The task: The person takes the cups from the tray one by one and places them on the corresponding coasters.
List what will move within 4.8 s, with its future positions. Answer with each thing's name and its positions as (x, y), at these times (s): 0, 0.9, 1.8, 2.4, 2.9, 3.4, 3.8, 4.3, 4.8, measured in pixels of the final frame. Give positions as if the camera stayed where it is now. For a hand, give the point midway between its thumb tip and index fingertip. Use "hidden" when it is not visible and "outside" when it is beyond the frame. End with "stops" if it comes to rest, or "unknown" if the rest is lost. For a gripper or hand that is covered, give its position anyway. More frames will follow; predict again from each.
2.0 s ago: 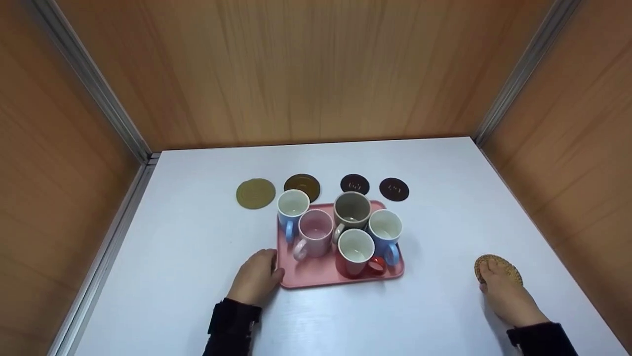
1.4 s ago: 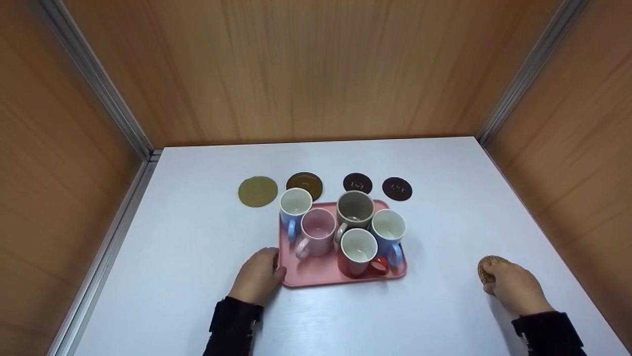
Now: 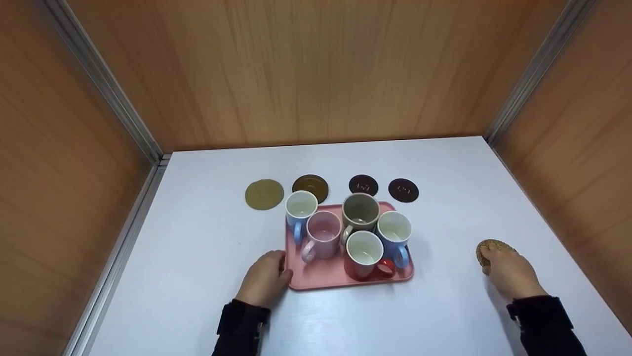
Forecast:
woven tan round coaster: (497, 255) (471, 220) (453, 201) stops
right hand: (478, 260) (449, 229) (440, 210) (435, 203) stops

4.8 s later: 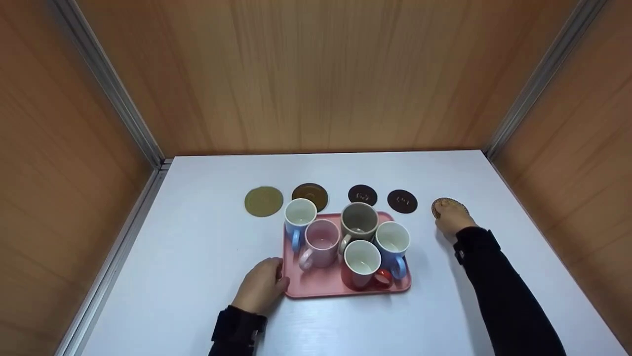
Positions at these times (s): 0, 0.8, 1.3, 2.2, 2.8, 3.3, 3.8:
right hand: (433, 213) (433, 210) (431, 209) (431, 210) (425, 213) (425, 225) (404, 241)

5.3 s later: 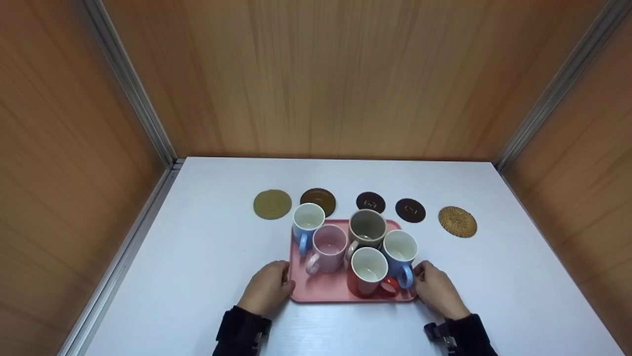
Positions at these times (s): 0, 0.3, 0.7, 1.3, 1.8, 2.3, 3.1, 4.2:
light blue mug: (308, 225) (308, 225) (308, 225) (309, 225) (309, 224) (308, 224) (308, 228) (278, 219)
left hand: (288, 279) (288, 279) (292, 246) (299, 239) (301, 249) (301, 244) (300, 238) (264, 237)

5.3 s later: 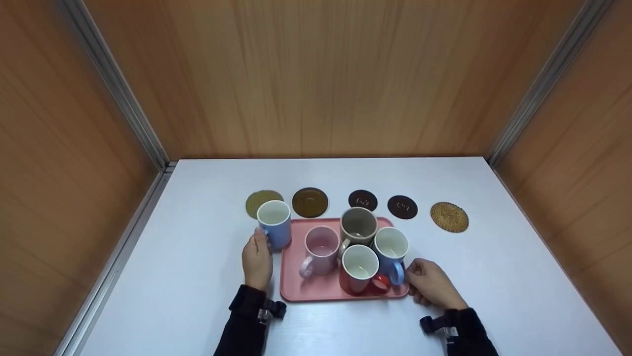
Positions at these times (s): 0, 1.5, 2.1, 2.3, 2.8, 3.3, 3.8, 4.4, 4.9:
light blue mug: (275, 223) (278, 223) (275, 217) (271, 214) (254, 195) (257, 180) stops
left hand: (260, 238) (264, 239) (260, 231) (255, 227) (239, 204) (244, 187) (249, 190) (248, 193) (240, 192)

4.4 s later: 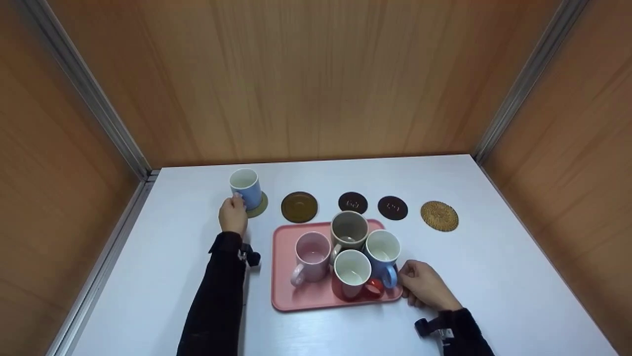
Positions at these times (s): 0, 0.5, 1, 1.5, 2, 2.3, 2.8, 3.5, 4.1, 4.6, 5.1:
left hand: (235, 200) (226, 200) (289, 235) (299, 246) (297, 257) (299, 264) stops

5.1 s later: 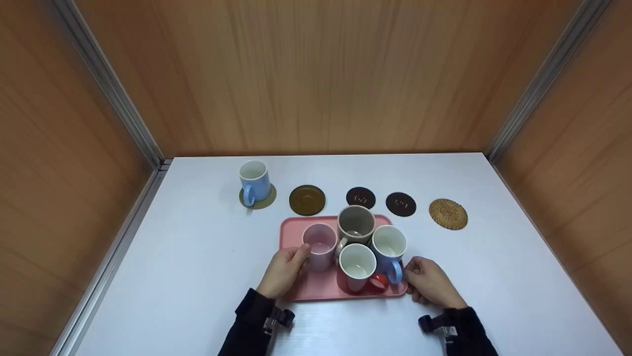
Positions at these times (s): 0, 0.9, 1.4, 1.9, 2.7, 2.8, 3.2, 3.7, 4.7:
pink mug: (320, 247) (320, 246) (322, 244) (322, 243) (287, 210) (284, 206) (293, 183) (301, 180) (305, 184)
left hand: (302, 258) (303, 256) (304, 256) (302, 252) (272, 225) (270, 219) (280, 194) (291, 189) (294, 195)

